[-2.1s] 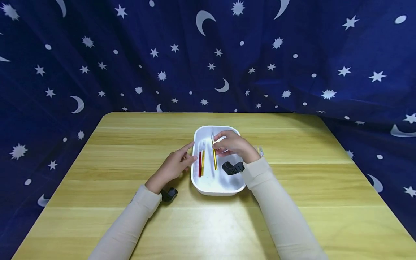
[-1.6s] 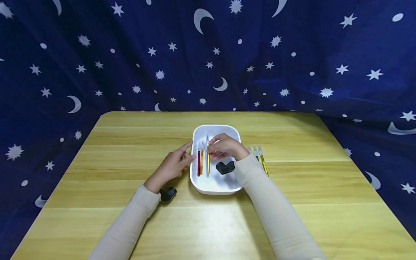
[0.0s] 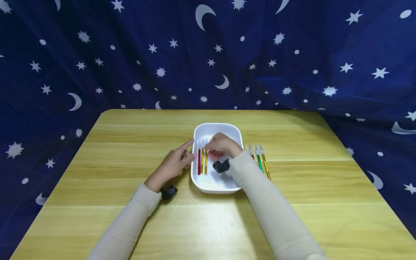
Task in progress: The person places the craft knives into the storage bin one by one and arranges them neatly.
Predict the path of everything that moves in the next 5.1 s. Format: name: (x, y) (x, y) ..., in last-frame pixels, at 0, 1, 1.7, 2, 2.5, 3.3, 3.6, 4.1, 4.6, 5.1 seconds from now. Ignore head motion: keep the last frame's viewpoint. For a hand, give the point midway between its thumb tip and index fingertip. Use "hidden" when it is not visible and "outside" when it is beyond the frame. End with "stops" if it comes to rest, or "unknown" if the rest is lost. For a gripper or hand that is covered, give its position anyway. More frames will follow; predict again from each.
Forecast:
right hand: (211, 151) (218, 140) (235, 136) (248, 136) (262, 136) (273, 141) (274, 144) (273, 152) (272, 155) (271, 161)

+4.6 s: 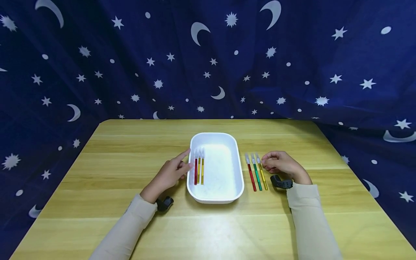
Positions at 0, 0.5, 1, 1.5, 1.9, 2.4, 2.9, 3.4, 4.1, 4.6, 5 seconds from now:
gold craft knife: (262, 172) (262, 172) (263, 170) (263, 165) (265, 163) (265, 159) (265, 156) (260, 154) (248, 153) (237, 151) (227, 151)
right hand: (267, 163) (267, 169) (267, 170) (268, 167) (268, 163) (270, 159) (270, 155) (265, 152) (252, 151) (240, 149) (231, 148)

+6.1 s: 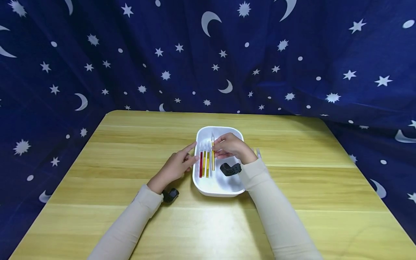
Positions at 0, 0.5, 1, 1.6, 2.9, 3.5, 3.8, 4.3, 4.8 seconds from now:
right hand: (217, 149) (216, 151) (215, 157) (215, 158) (216, 139) (221, 139) (227, 140) (237, 142) (249, 142)

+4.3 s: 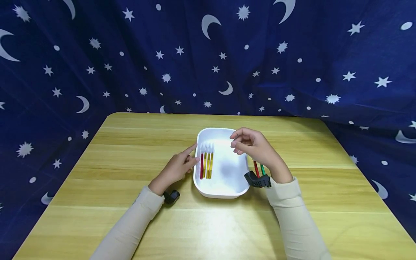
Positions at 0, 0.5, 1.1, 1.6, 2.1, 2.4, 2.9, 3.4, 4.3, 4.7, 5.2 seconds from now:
green craft knife: (263, 169) (263, 169) (263, 169) (263, 169) (263, 169) (263, 169) (263, 169) (264, 168) (266, 163) (269, 162) (269, 157)
right hand: (237, 143) (249, 144) (265, 141) (270, 145) (270, 154) (269, 157) (268, 161) (267, 166) (270, 163) (271, 158) (273, 153)

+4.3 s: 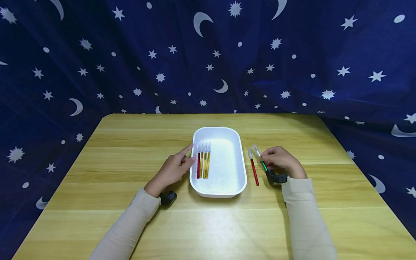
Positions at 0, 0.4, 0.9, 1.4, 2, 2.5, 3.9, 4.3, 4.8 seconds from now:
green craft knife: (262, 162) (265, 160) (264, 155) (262, 149) (253, 148) (241, 149) (217, 148) (212, 152) (211, 156)
right hand: (266, 161) (267, 155) (269, 151) (268, 145) (259, 143) (246, 145) (221, 144) (216, 147) (215, 150)

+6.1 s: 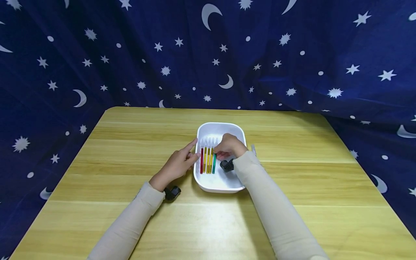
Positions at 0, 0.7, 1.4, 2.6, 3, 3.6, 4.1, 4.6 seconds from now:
right hand: (220, 153) (217, 149) (227, 144) (252, 136) (257, 136) (262, 140) (262, 145) (261, 151)

